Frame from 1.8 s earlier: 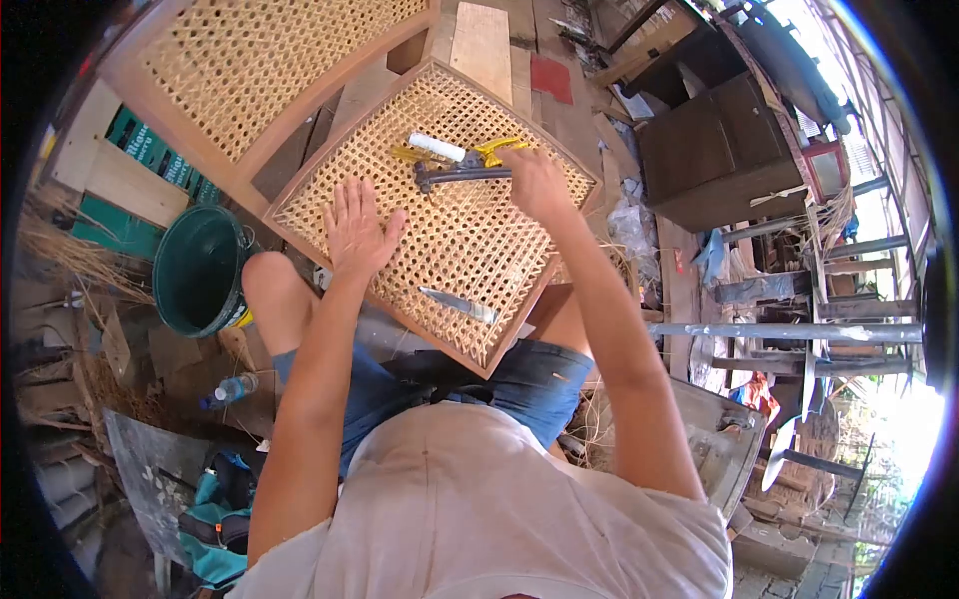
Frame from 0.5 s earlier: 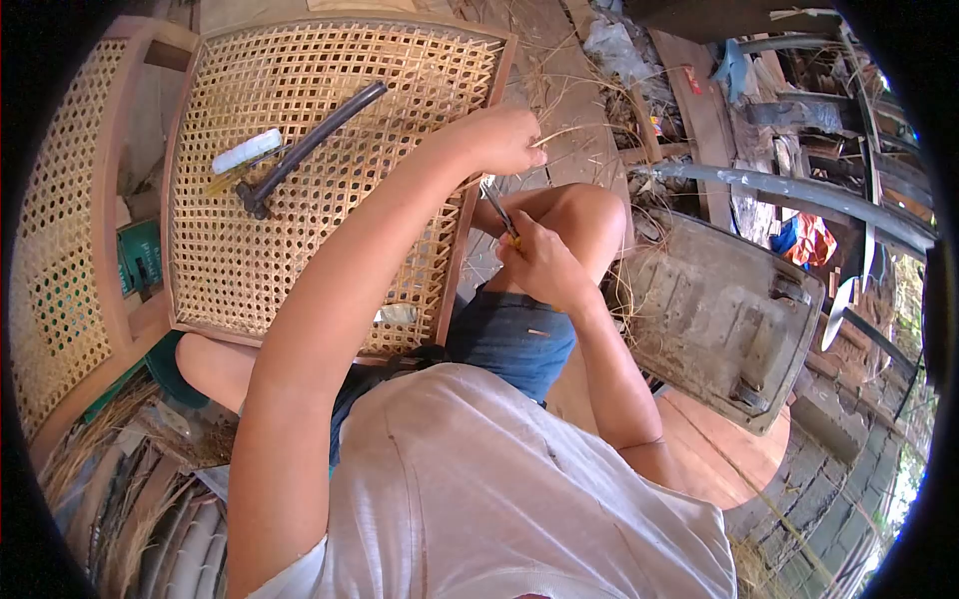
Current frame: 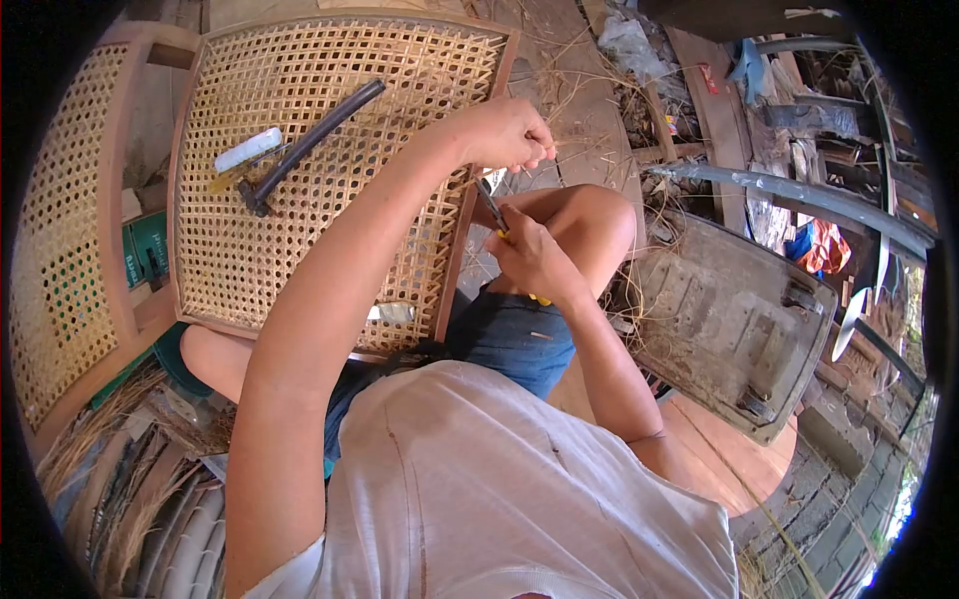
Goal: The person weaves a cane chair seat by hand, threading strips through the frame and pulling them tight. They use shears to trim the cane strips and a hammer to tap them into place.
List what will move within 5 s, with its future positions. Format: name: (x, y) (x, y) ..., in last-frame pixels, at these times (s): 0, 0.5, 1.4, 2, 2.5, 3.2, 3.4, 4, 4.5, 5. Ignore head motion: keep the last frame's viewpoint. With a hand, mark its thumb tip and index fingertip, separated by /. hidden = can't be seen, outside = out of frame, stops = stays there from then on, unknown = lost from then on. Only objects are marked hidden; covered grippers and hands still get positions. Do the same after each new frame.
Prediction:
dark metal hammer: (307, 144) (307, 144) (307, 144) (307, 144) (307, 144) (324, 111) (405, 75) (591, 228) (545, 214) (545, 206)
yellow-handled shears: (502, 226) (501, 217) (348, 243) (408, 263) stops
awl with translucent yellow handle: (235, 175) (235, 175) (235, 175) (293, 182) (371, 195) (264, 270) (282, 231) (423, 151) (470, 168) (471, 168)
thin cane strip: (539, 142) (541, 150) (291, 232) hidden hidden hidden hidden hidden hidden hidden
left hand: (538, 153)/(546, 157) (546, 166)/(549, 170) (272, 280)/(276, 274) (266, 292)/(248, 270) (380, 231)/(372, 198) (267, 273)/(275, 260) (285, 237)/(298, 222) (451, 168)/(445, 162) (487, 195)/(473, 177) (483, 194)/(470, 175)
right hand: (490, 237)/(494, 218) (483, 231)/(494, 218) (310, 234)/(300, 213) (183, 193)/(186, 173) (371, 237)/(372, 203) (329, 125)/(319, 110) (429, 100)/(437, 78) (594, 252)/(585, 226) (563, 288)/(581, 217) (555, 282)/(560, 216)

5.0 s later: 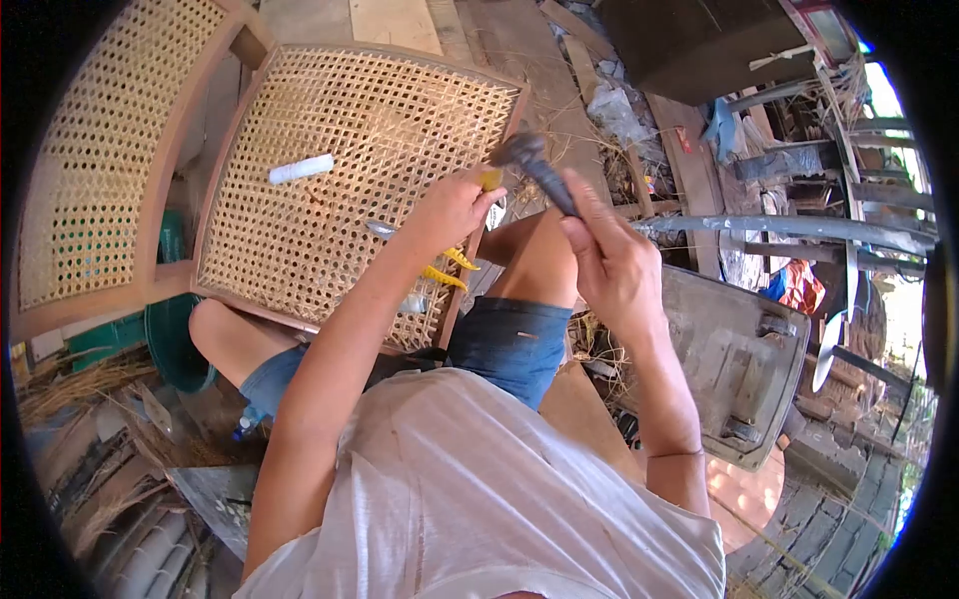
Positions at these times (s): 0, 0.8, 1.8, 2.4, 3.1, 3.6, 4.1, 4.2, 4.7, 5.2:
dark metal hammer: (553, 187) (446, 104) (445, 119) stops
awl with translucent yellow handle: (490, 181) (370, 157) stops
left hand: (504, 191)/(493, 179) (369, 243)/(360, 216) (366, 238)/(366, 225) (482, 201)/(481, 191) (478, 196)/(475, 193) (479, 198)/(475, 197) (480, 203)/(478, 200) (481, 203)/(479, 200) (482, 197)/(482, 194) (484, 198)/(484, 193)
right hand: (564, 223)/(566, 177) (458, 112)/(439, 93) (354, 147)/(359, 141) (513, 203)/(512, 189) (494, 222)/(491, 187) (503, 206)/(502, 190) (500, 199)/(501, 194) (499, 199)/(499, 194) (514, 195)/(512, 180) (516, 195)/(513, 183)

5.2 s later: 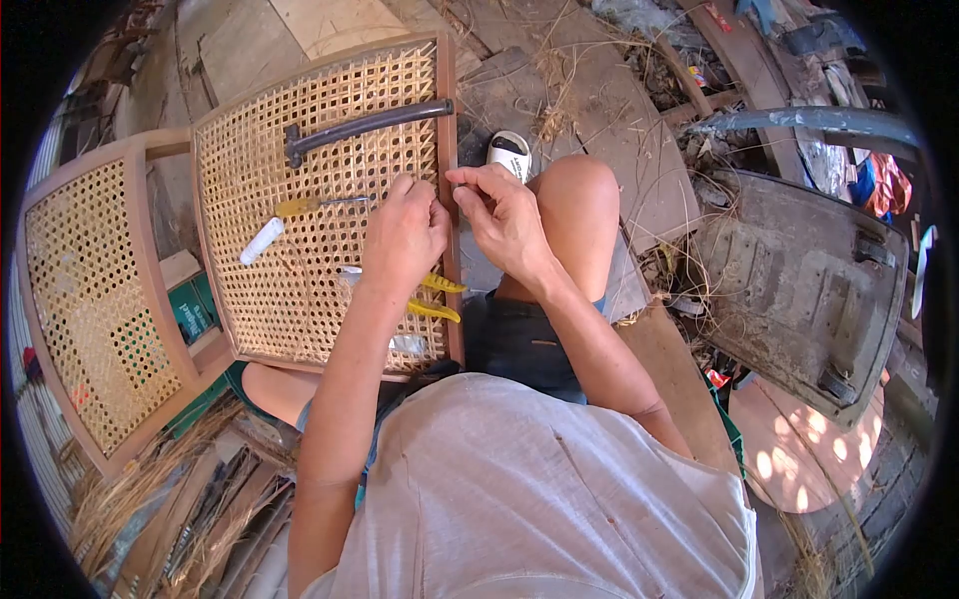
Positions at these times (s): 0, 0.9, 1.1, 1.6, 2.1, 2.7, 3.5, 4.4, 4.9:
yellow-handled shears: (423, 294) (423, 294) (423, 294) (423, 294) (423, 294) (423, 294) (423, 294) (423, 294) (343, 202)
thin cane strip: (437, 209) (433, 204) (435, 203) (426, 212) (415, 225) (273, 341) (349, 423) (365, 432) (264, 393)
left hand: (432, 206)/(428, 202) (429, 204)/(425, 202) (428, 201)/(420, 204) (424, 211)/(413, 219) (401, 240)/(394, 239) (281, 368)/(284, 361) (346, 424)/(354, 419) (365, 432)/(371, 426) (266, 403)/(276, 402)
right hand: (464, 192)/(456, 176) (456, 192)/(448, 177) (456, 193)/(448, 180) (463, 193)/(455, 180) (441, 222)/(433, 207) (306, 316)/(296, 301) (343, 409)/(336, 394) (344, 388)/(341, 379) (302, 251)/(290, 234)

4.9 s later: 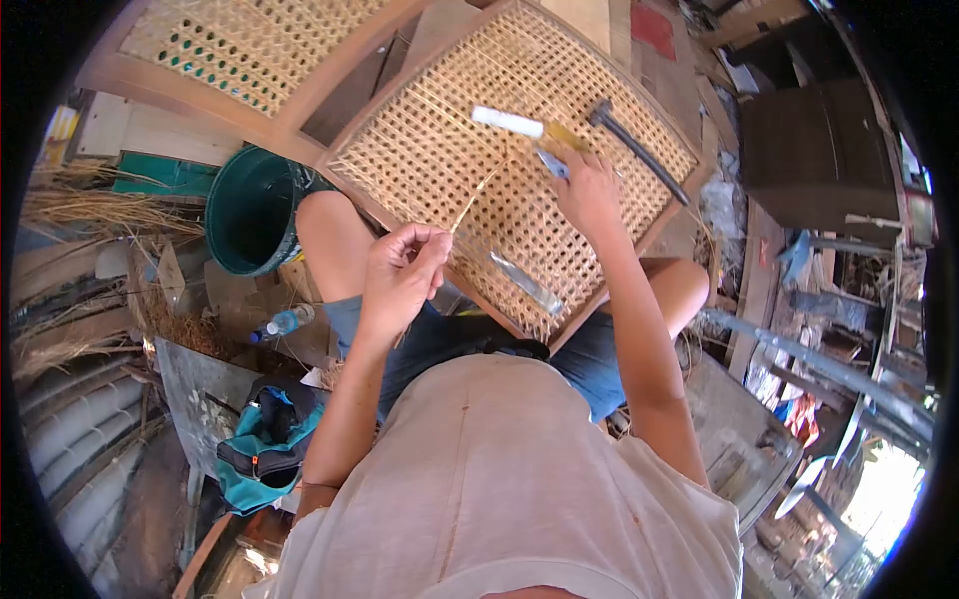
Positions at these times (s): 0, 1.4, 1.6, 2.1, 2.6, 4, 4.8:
yellow-handled shears: (565, 169) (520, 319) (542, 304) (525, 338) (580, 292) (564, 318) (572, 294)
thin cane strip: (456, 226) (571, 248) (561, 271) (580, 264) (581, 262) (591, 271) (576, 271)
left hand: (447, 236)/(450, 246) (528, 265)/(528, 289) (533, 269)/(536, 293) (541, 271)/(545, 294) (547, 271)/(539, 292) (540, 289)/(539, 307) (533, 271)/(537, 290)
right hand: (561, 171)/(566, 153) (557, 269)/(546, 238) (567, 274)/(563, 253) (560, 292)/(563, 265) (617, 250)/(618, 234) (591, 291)/(590, 270) (608, 259)/(598, 244)

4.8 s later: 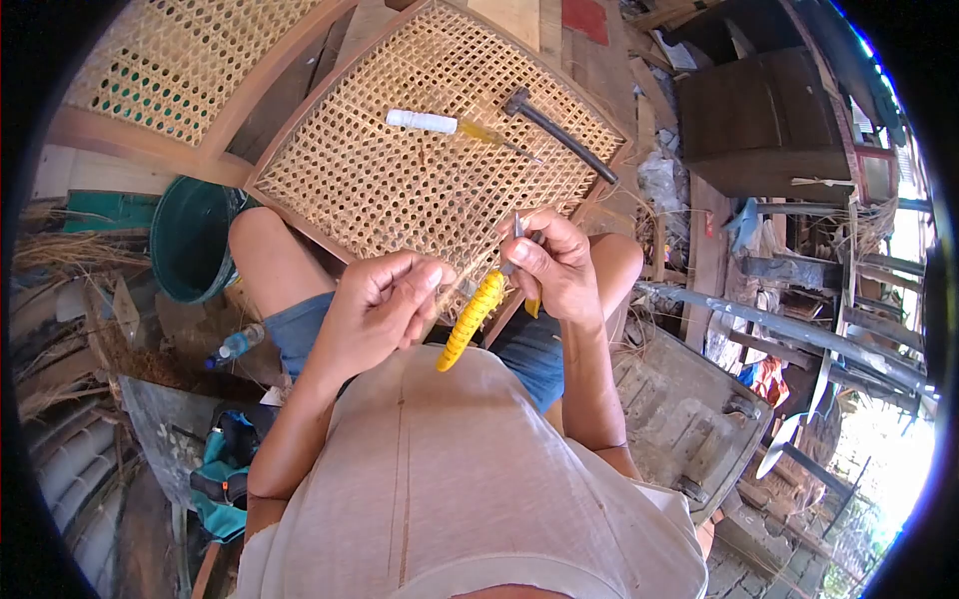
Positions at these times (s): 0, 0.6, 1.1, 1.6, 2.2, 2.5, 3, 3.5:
yellow-handled shears: (494, 285) (465, 297) (476, 271) (432, 322) (467, 304) (455, 317) (464, 305) (455, 294)
thin cane strip: (479, 261) (469, 246) (459, 258) (459, 262) (495, 243) (483, 256) (422, 234) (476, 212)
left hand: (433, 266)/(443, 285) (458, 249)/(463, 271) (445, 260)/(447, 275) (432, 269)/(434, 294) (433, 272)/(442, 301) (433, 279)/(439, 307) (397, 259)/(395, 270) (403, 253)/(412, 238)
right hand: (511, 245)/(501, 232) (473, 254)/(466, 241) (494, 233)/(478, 221) (445, 285)/(443, 270) (482, 268)/(479, 249) (476, 279)/(468, 257) (470, 266)/(463, 255) (454, 258)/(444, 263)

